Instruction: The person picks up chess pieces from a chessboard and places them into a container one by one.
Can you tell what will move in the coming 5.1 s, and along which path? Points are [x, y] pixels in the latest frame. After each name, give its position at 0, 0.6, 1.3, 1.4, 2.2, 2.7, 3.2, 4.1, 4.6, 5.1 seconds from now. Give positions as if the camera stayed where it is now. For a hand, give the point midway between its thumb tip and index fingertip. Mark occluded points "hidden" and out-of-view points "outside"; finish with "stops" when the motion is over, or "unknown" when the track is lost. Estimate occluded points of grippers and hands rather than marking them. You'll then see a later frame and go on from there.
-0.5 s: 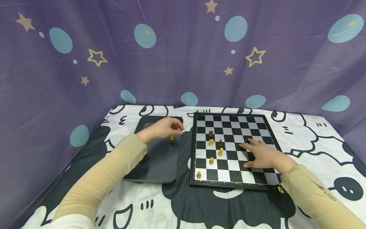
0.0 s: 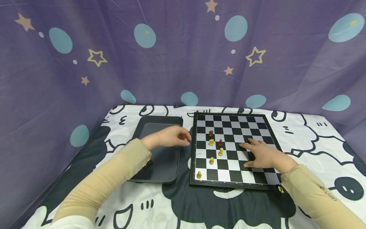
yellow chess pawn: [199, 175] [199, 175] [199, 175] [200, 175] [200, 175] [200, 174] [200, 171] [194, 154] [183, 147] [172, 141]
left hand: [186, 143] [196, 168] [196, 175] [196, 176] [195, 176] [196, 176] [197, 169] [190, 153] [179, 146] [169, 140]

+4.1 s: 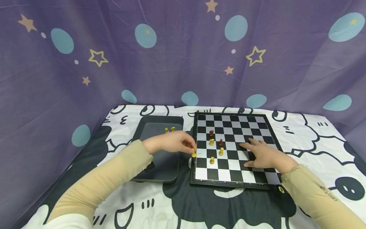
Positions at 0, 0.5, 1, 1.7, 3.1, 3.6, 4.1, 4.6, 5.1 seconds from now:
yellow chess pawn: [194, 154] [183, 147] [173, 141] [166, 137] [167, 135] [167, 135] [167, 135] [167, 135] hidden
left hand: [190, 153] [179, 145] [169, 140] [162, 136] [163, 134] [162, 131] [164, 128] [173, 130] [187, 132]

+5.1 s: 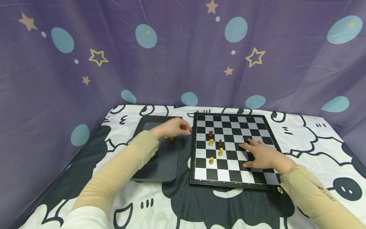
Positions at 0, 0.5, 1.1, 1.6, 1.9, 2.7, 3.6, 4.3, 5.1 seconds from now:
left hand: [186, 133] [199, 132] [207, 132] [208, 132] [209, 132] [209, 134] [209, 133] [210, 132] [204, 131]

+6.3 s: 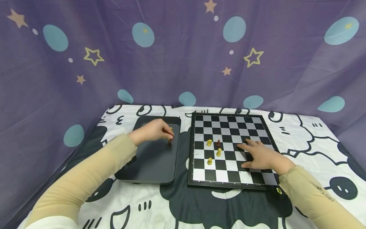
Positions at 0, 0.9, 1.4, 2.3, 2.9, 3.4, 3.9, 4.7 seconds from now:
dark red chess piece: [172, 139] [163, 144] stops
left hand: [169, 138] [161, 145] [161, 146] [160, 137] [169, 134] [187, 133] [203, 134] [209, 142]

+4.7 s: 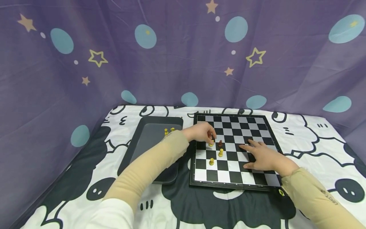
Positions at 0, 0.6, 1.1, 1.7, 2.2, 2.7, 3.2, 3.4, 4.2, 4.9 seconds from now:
yellow chess knight: [211, 144] [211, 144] [211, 144] [210, 142] [208, 142] [202, 139] [194, 139] [189, 138] [171, 130] [162, 129]
left hand: [210, 142] [210, 144] [209, 144] [209, 141] [207, 140] [200, 138] [192, 137] [188, 137] [169, 132] [159, 128]

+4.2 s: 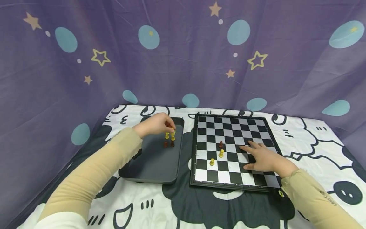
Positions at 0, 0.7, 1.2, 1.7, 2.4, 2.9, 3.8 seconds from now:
yellow chess knight: [173, 130] [163, 129] stops
left hand: [171, 132] [161, 128] [160, 128] [159, 129] [159, 131] [159, 131] [163, 126]

